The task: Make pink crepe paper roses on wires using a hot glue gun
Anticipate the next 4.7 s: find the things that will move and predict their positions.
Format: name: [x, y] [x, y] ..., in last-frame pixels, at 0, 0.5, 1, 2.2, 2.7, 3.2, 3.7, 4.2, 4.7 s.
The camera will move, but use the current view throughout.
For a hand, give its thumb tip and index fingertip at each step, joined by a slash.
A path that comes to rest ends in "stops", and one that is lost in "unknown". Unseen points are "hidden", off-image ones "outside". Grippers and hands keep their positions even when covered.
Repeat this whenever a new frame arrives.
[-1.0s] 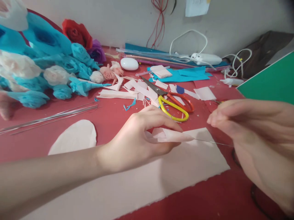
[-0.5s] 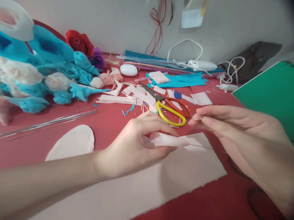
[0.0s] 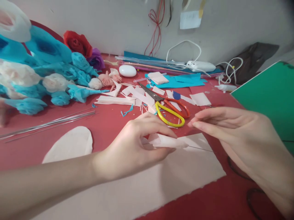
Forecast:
left hand: [171, 145]/[179, 142] [172, 145]/[177, 142] [172, 146]/[179, 142] [169, 146]/[182, 145] [171, 147]/[179, 145] [176, 148]/[176, 143] [174, 149]/[175, 142] stops
right hand: [193, 124]/[196, 117] [186, 127]/[191, 118] [189, 117]/[189, 123] [189, 117]/[183, 120] [191, 125]/[190, 127] [195, 124]/[193, 134] [195, 131]/[198, 135] [192, 133]/[197, 130] [191, 127]/[191, 133]

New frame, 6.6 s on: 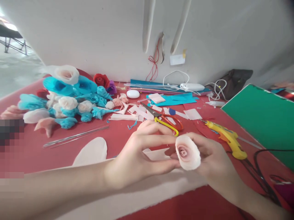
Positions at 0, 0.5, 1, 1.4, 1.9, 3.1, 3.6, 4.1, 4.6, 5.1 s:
pink crepe paper rose on wire: [187, 153] [188, 152] [191, 156] [183, 149] [175, 134] [160, 161] [155, 187] [158, 207] [156, 177] [183, 140]
small pink crepe paper petal: hidden hidden hidden hidden hidden [144, 151] [144, 151] [146, 154] [143, 140] [164, 136]
long pink crepe paper sheet: [131, 194] [131, 194] [131, 194] [131, 194] [131, 194] [131, 194] [117, 192] [116, 194] [112, 188] [119, 179]
left hand: [181, 162]/[182, 156] [176, 155]/[183, 157] [178, 160]/[185, 146] [178, 157]/[181, 160] [174, 147]/[177, 147] [137, 152]/[145, 148] [144, 151]/[145, 149] [142, 146]/[147, 151] [142, 133]/[141, 137] [169, 128]/[170, 130]
right hand: [172, 161]/[171, 148] [172, 158]/[168, 146] [176, 152]/[170, 152] [174, 155]/[179, 160] [173, 150]/[168, 151] [165, 167]/[167, 172] [172, 183]/[163, 187] [181, 188]/[172, 201] [165, 169]/[165, 165] [173, 157]/[169, 152]

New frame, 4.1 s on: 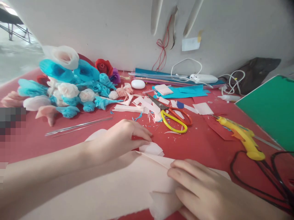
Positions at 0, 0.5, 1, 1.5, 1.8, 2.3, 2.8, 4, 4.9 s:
pink crepe paper rose on wire: [164, 204] [163, 175] [199, 136] [230, 138] [227, 142] [211, 143] [210, 138] [195, 122] [195, 123]
small pink crepe paper petal: [152, 149] [149, 133] [176, 131] [201, 130] [201, 126] [210, 119] [202, 121] [197, 127] [198, 126]
long pink crepe paper sheet: [119, 189] [116, 186] [138, 172] stops
left hand: [148, 140]/[153, 145] [149, 126]/[147, 130] [183, 122]/[183, 124] [204, 135]/[230, 131] [212, 134]/[243, 145] unknown
right hand: [191, 187]/[179, 199] [174, 167]/[174, 162] [186, 155]/[181, 149] [201, 154]/[214, 139] [197, 153]/[201, 143] [195, 150]/[207, 154] [196, 147]/[199, 146] [197, 149]/[193, 142] [200, 150]/[205, 156]

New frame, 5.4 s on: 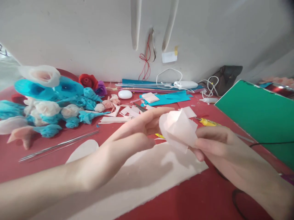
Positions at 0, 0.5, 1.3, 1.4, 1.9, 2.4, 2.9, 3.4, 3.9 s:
pink crepe paper rose on wire: [178, 130] [165, 148] [165, 162] [164, 165] [163, 162] [162, 165] [161, 160] [165, 157] [163, 150]
small pink crepe paper petal: [182, 131] [169, 149] [167, 163] [166, 167] [166, 162] [164, 165] [163, 161] [166, 158] [164, 151]
yellow hot glue gun: [209, 123] [209, 123] [209, 123] [209, 123] [209, 123] [209, 123] [209, 123] [220, 127] [223, 128]
left hand: [158, 141]/[182, 113] [170, 162]/[175, 154] [161, 161]/[179, 158] [162, 160]/[181, 163] [163, 169]/[176, 172] [164, 164]/[165, 174] [163, 162]/[163, 165] [165, 162]/[161, 162] [157, 151]/[161, 154]
right hand: [189, 144]/[199, 161] [177, 158]/[181, 168] [178, 164]/[176, 172] [176, 165]/[176, 173] [179, 170]/[177, 178] [176, 169]/[175, 177] [175, 164]/[171, 169] [189, 128]/[189, 127] [223, 128]/[223, 127]

